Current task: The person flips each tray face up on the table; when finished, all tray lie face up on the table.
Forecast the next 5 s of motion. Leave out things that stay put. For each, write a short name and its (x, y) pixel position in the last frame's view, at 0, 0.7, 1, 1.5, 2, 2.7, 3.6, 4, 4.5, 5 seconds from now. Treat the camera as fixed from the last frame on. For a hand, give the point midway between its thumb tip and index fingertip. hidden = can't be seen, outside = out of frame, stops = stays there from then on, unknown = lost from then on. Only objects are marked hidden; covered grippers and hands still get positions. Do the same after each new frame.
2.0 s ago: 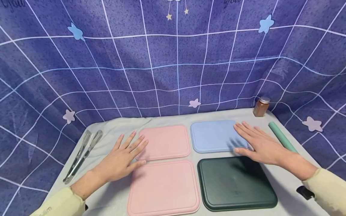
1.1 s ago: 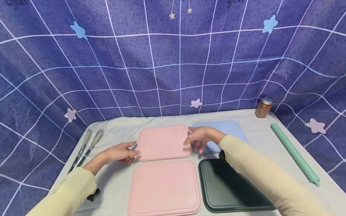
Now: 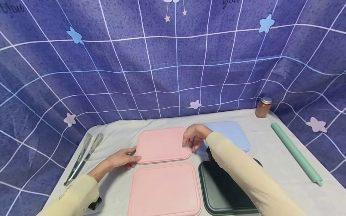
pink plastic tray: (163, 145) (160, 141) (159, 139) (159, 137) (160, 135) (164, 132) (170, 133) (171, 133) (177, 132) (190, 125)
left hand: (135, 152) (132, 141) (131, 136) (132, 133) (134, 130) (141, 124) (152, 120) (153, 120) (158, 128) (151, 136)
right hand: (182, 146) (181, 145) (179, 144) (178, 144) (178, 142) (158, 105) (153, 107) (155, 106) (164, 100) (191, 95)

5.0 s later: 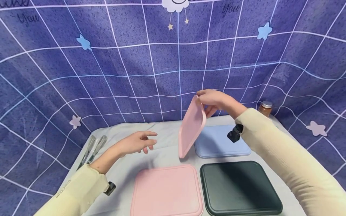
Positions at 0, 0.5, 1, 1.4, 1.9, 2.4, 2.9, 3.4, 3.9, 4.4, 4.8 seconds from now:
pink plastic tray: (191, 127) (185, 132) (178, 134) (173, 135) (168, 140) (166, 143) (165, 146) stops
left hand: (153, 138) (149, 138) (148, 142) (142, 139) (136, 141) (135, 145) (135, 147) (136, 148) stops
right hand: (192, 98) (198, 110) (194, 114) (192, 119) (191, 129) (189, 133) (190, 138) (190, 140) (188, 141) stops

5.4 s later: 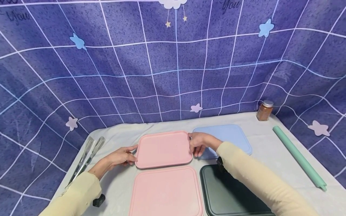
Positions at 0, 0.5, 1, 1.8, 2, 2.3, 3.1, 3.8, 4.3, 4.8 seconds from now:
left hand: (134, 152) (134, 152) (134, 153) (135, 153) (135, 153) (135, 153) (134, 148) (174, 137) (190, 142) (194, 148)
right hand: (186, 142) (186, 146) (186, 148) (185, 148) (186, 148) (186, 148) (186, 141) (229, 134) (241, 135) (240, 136)

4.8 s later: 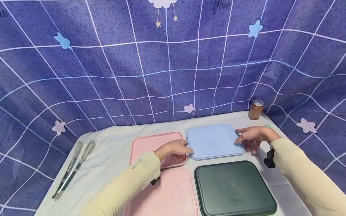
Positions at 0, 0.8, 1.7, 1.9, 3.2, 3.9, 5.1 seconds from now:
light blue plastic tray: (215, 142) (215, 142) (214, 139) (214, 139) (213, 136) stops
left hand: (188, 148) (186, 146) (186, 142) (186, 141) (188, 134) (191, 132) (193, 130)
right hand: (232, 136) (234, 138) (234, 137) (233, 137) (233, 138) (225, 130) (190, 118)

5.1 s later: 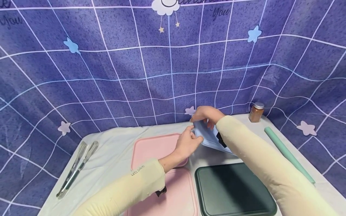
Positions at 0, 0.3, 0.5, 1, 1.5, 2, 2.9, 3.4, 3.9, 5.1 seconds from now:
light blue plastic tray: (213, 136) (213, 136) (212, 136) (216, 135) (232, 129) (229, 120) (219, 133) (220, 139) (218, 142) (216, 144)
left hand: (194, 131) (195, 131) (196, 130) (199, 128) (193, 129) (188, 135) (185, 134) (186, 137) (186, 139) (186, 143)
right hand: (191, 120) (192, 121) (193, 121) (195, 116) (215, 103) (240, 95) (237, 119) (238, 128) (240, 134) (236, 139)

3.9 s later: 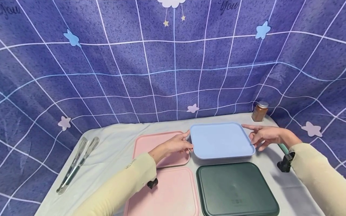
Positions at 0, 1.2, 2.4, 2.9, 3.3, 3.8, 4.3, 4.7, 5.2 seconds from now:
left hand: (188, 138) (188, 141) (188, 142) (188, 142) (187, 141) (168, 139) (132, 159) (124, 185) (124, 194)
right hand: (244, 134) (239, 138) (239, 138) (240, 138) (240, 138) (239, 139) (221, 143) (191, 185) (186, 187)

